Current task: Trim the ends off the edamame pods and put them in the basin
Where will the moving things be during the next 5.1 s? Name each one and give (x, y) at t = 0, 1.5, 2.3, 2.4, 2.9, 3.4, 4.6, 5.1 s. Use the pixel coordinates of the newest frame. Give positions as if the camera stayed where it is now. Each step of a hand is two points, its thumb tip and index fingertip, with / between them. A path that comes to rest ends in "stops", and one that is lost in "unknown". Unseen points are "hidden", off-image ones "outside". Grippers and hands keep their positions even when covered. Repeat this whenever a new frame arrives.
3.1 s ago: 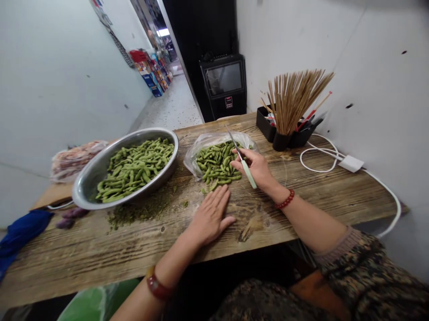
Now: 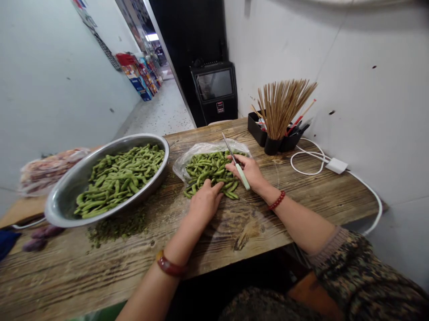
scissors with pale green handles: (237, 165) (226, 169) (226, 178) (221, 183) (228, 190) (227, 189) (235, 182) (229, 189)
green edamame pod: hidden hidden (201, 178) (203, 178) (207, 180) (205, 186) (207, 180) (204, 186)
left hand: (222, 193)/(223, 183) (207, 196)/(209, 197) (208, 180)/(212, 177) (207, 181)/(210, 179) (212, 184)/(214, 184) (216, 187)/(218, 184) (211, 184)/(212, 181) (214, 186)/(217, 182)
right hand: (226, 166)/(226, 159) (222, 178)/(220, 162) (217, 183)/(216, 168) (213, 190)/(210, 172) (222, 201)/(217, 181) (225, 204)/(220, 180) (227, 193)/(226, 174) (225, 203)/(220, 180)

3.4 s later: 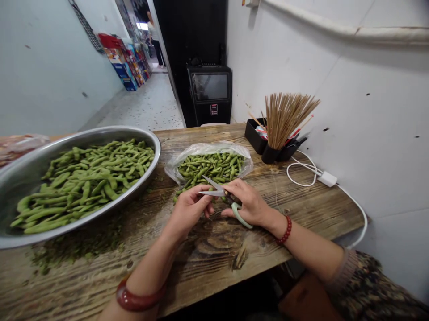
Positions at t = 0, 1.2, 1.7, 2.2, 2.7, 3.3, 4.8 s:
scissors with pale green handles: (227, 198) (237, 191) (230, 199) (230, 199) (230, 199) (237, 190) (229, 199)
green edamame pod: (203, 193) (206, 187) (203, 194) (204, 195) (204, 196) (201, 183) (204, 191)
left hand: (217, 195)/(218, 192) (212, 192)/(212, 188) (215, 194)/(217, 190) (215, 197)/(220, 197) (217, 198)/(221, 199) (207, 189)/(206, 184) (216, 195)/(218, 193)
right hand: (224, 215)/(220, 188) (228, 203)/(228, 182) (225, 214)/(220, 188) (225, 214)/(220, 190) (226, 213)/(221, 191) (228, 201)/(228, 179) (224, 217)/(220, 189)

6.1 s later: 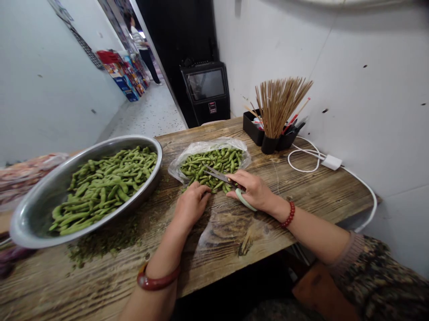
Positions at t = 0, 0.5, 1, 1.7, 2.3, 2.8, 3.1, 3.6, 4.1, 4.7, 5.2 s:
scissors with pale green handles: (234, 185) (233, 184) (231, 189) (230, 192) (230, 193) (233, 186) (231, 188) (230, 191) (230, 192) (233, 186) (232, 188)
left hand: (209, 194)/(211, 194) (210, 190)/(211, 189) (210, 187)/(212, 189) (213, 190)/(217, 190) (213, 191)/(215, 191) (208, 188)/(206, 185) (206, 186)/(203, 183) (211, 189)/(211, 184) (212, 189)/(212, 185) (194, 182)/(189, 182) (192, 182)/(190, 181)
right hand: (228, 195)/(224, 177) (228, 195)/(224, 177) (227, 201)/(221, 181) (227, 206)/(220, 187) (229, 204)/(220, 187) (229, 198)/(223, 180) (227, 201)/(221, 180) (227, 206)/(220, 183) (227, 206)/(219, 184) (228, 199)/(223, 180) (229, 199)/(223, 181)

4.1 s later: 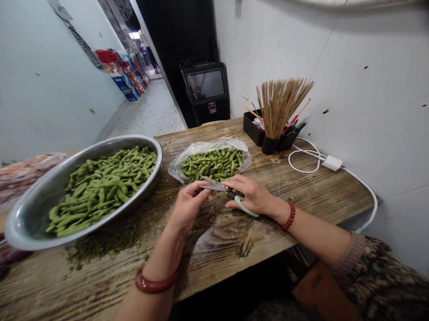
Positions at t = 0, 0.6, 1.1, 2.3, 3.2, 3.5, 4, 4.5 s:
left hand: (213, 190)/(213, 186) (195, 183)/(190, 182) (192, 183)/(191, 181) (212, 192)/(214, 189) (213, 191)/(212, 192) (206, 187)/(205, 184) (207, 188)/(207, 184) (210, 189)/(209, 185)

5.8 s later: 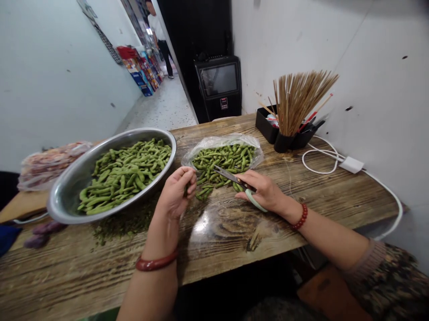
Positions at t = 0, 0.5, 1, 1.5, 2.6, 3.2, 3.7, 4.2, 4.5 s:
green edamame pod: hidden hidden (206, 187) (212, 179) (211, 180) (211, 177) (211, 181) (210, 181) (196, 185)
left hand: (197, 173)/(195, 175) (208, 189)/(210, 188) (210, 190)/(212, 190) (218, 181)/(218, 180) (219, 181)/(215, 179) (217, 180)/(214, 176) (222, 183)/(218, 180) (221, 182)/(217, 181) (202, 172)/(201, 178)

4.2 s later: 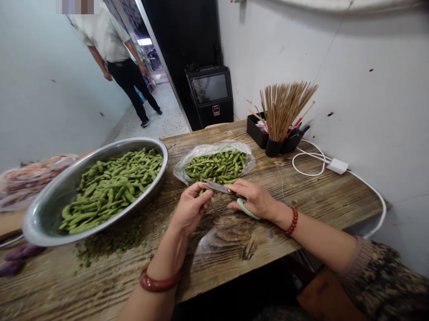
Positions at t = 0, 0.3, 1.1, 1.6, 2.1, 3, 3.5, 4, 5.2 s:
green edamame pod: (203, 191) (189, 195) hidden hidden hidden hidden hidden hidden hidden
green edamame pod: hidden hidden (206, 203) (204, 195) (211, 193) (209, 194) (207, 188) (205, 187) (188, 194)
left hand: (214, 191)/(211, 190) (195, 181)/(194, 188) (202, 203)/(202, 203) (210, 194)/(207, 193) (216, 192)/(217, 191) (221, 196)/(221, 194) (213, 190)/(210, 187) (212, 189)/(206, 187) (192, 180)/(191, 191)

